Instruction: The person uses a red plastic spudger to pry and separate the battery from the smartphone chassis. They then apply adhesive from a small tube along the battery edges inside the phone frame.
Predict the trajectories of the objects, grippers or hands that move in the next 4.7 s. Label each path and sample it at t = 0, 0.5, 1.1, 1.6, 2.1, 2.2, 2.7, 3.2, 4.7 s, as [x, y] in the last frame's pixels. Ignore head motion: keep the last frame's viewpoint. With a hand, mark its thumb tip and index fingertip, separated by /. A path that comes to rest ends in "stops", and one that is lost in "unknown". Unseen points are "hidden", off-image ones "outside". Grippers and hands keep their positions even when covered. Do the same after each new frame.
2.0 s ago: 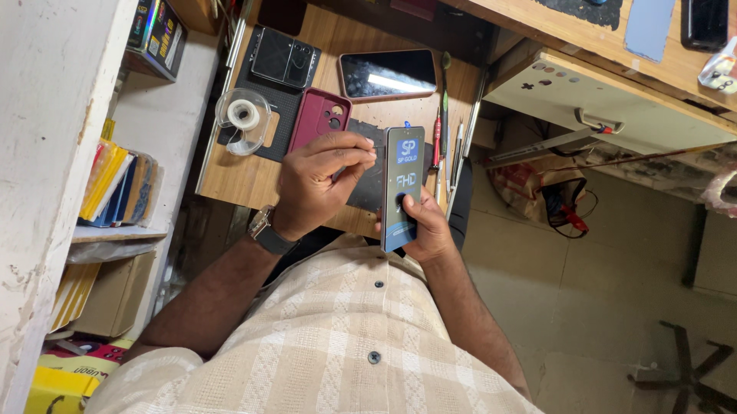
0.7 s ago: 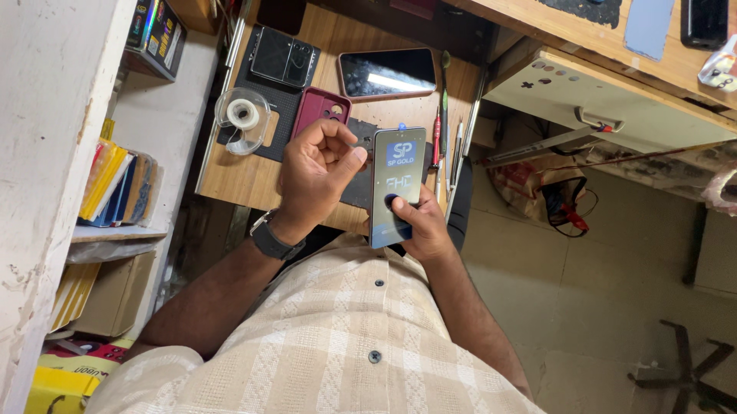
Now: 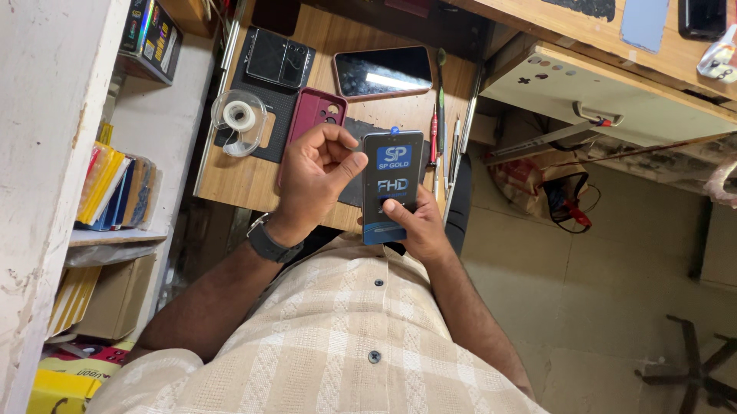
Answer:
smartphone with exposed yellow-edged battery: [391, 187] [395, 202] [396, 206] [392, 205] [409, 174] [399, 166] [389, 170] [383, 166] [400, 172]
maroon phone case: [311, 138] [311, 138] [311, 138] [311, 138] [311, 138] [311, 138] [321, 142] [320, 137] outside
left hand: [363, 158]/[356, 146] [368, 186]/[393, 142] [386, 179]/[394, 135] [384, 186]/[389, 136] [316, 154]/[296, 113] [338, 185]/[296, 121] [313, 166]/[290, 114] [299, 154]/[290, 119] outside
right hand: [388, 202]/[383, 183] [403, 215]/[383, 199] [408, 197]/[378, 215] [407, 195]/[369, 205] [425, 175]/[397, 164] [400, 188]/[405, 155] [380, 200]/[406, 158] [376, 200]/[396, 161] [393, 171]/[387, 159]

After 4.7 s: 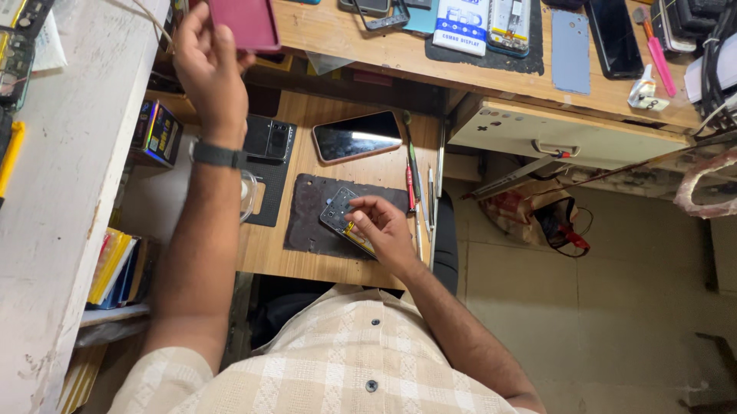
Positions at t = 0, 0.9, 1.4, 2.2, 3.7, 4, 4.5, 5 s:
smartphone with exposed yellow-edged battery: [352, 222] [352, 222] [352, 222] [352, 217] [335, 207] stops
small adhesive tube: [647, 94] [647, 94] [647, 94] [647, 94] [363, 229] [357, 225] [360, 224] [362, 218]
small white tube cap: [648, 72] [648, 72] [648, 72] [648, 72] [356, 254] [362, 250] [362, 254] [354, 242]
left hand: [222, 26]/[211, 4] [241, 10]/outside [328, 209]/[322, 196] [342, 237]/[334, 193] [352, 219]/[357, 204] [350, 213]/[350, 204] [346, 218]/[353, 202] [357, 212]/[355, 201]
right hand: [356, 215]/[351, 205] [367, 215]/[364, 210] [410, 190]/[406, 197] [355, 243]/[353, 193] [370, 213]/[365, 206] [365, 220]/[361, 204] [366, 218]/[364, 209] [370, 213]/[367, 203]

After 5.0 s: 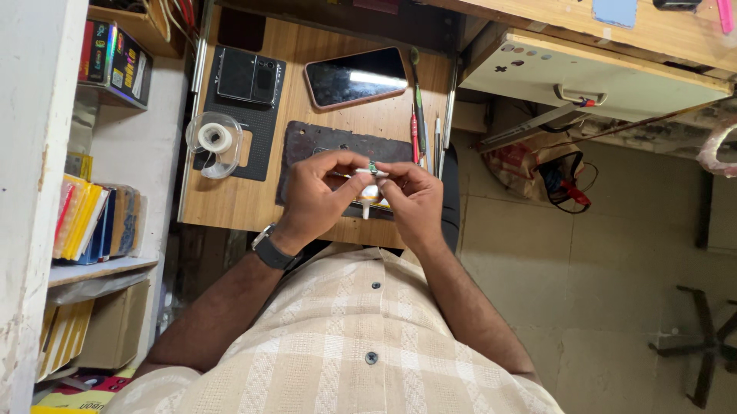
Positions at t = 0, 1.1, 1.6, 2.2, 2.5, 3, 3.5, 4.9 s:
smartphone with exposed yellow-edged battery: [359, 191] [354, 184] [350, 176] [350, 176] [350, 176] [350, 176] [342, 184] [341, 182]
small adhesive tube: [370, 184] [414, 169] [380, 188] [365, 192] [366, 189] [385, 163] [384, 152] [381, 141]
small white tube cap: [366, 212] [391, 167] [357, 194] [339, 197] [309, 175] [270, 147] stops
left hand: [367, 178]/[365, 165] [375, 219]/[390, 169] [364, 202]/[360, 185] [351, 202]/[329, 199] [340, 186]/[322, 198] [329, 187]/[305, 161] [350, 218]/[329, 159] [347, 239]/[345, 176]
right hand: [379, 179]/[376, 168] [419, 173]/[420, 161] [391, 193]/[387, 185] [370, 203]/[367, 189] [373, 197]/[371, 183] [392, 171]/[391, 157] [390, 159]/[389, 148] [386, 144]/[387, 140]

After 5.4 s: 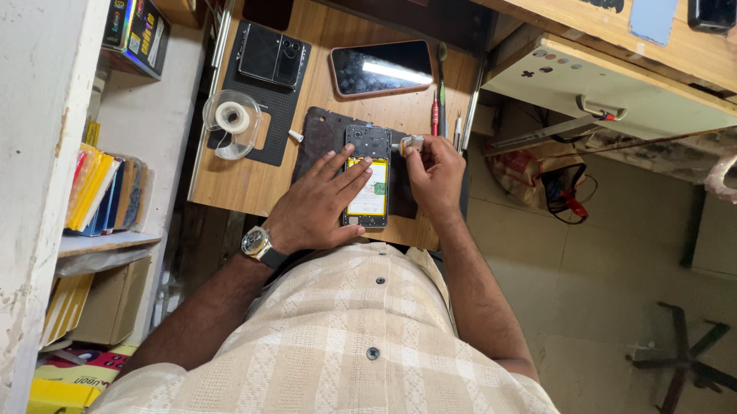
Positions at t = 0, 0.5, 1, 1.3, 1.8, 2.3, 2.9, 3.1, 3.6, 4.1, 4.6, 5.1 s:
small adhesive tube: [411, 145] [410, 151] [411, 151] [411, 152] [411, 157] [408, 160] [409, 169] [408, 173] [409, 173] [409, 178] [407, 189] [408, 192]
right hand: [410, 148]/[412, 143] [410, 153]/[412, 148] [410, 153]/[412, 148] [410, 155]/[412, 151] [411, 160]/[412, 157] [408, 164]/[410, 159] [409, 172]/[411, 167] [408, 176]/[410, 171] [408, 177]/[409, 170] [409, 182]/[410, 176] [408, 194]/[409, 187] [409, 196]/[409, 189]

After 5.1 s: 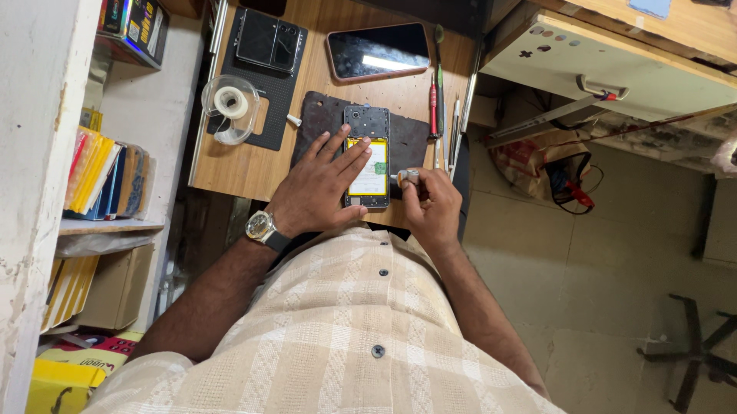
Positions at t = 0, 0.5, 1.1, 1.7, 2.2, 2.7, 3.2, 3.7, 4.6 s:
smartphone with exposed yellow-edged battery: [366, 156] [366, 157] [365, 155] [364, 154] [363, 153] [360, 148] stops
small adhesive tube: [408, 177] [407, 182] [407, 189] [407, 196] [409, 198] [417, 187] [418, 188] [406, 194] [403, 195]
right hand: [408, 181]/[408, 174] [408, 187]/[408, 178] [408, 195]/[408, 188] [408, 202]/[408, 194] [411, 204]/[410, 195] [418, 192]/[420, 183] [419, 192]/[422, 187] [407, 201]/[410, 190] [405, 202]/[406, 189]

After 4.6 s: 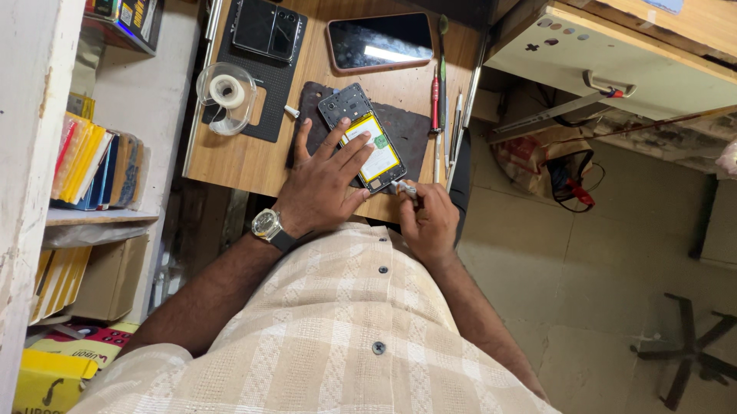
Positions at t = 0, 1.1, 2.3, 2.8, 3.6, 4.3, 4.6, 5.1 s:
small adhesive tube: [407, 190] [398, 197] [414, 188] [426, 193] [435, 150] [428, 146] [425, 149] [424, 152]
left hand: [369, 196]/[368, 148] [370, 197]/[368, 147] [365, 192]/[370, 144] [360, 182]/[406, 121] [397, 162]/[380, 84] [374, 148]/[368, 94] stops
right hand: [407, 197]/[409, 184] [398, 204]/[398, 190] [412, 194]/[413, 183] [433, 197]/[429, 187] [433, 156]/[437, 146] [428, 152]/[430, 142] [426, 156]/[429, 147] [424, 158]/[426, 152]

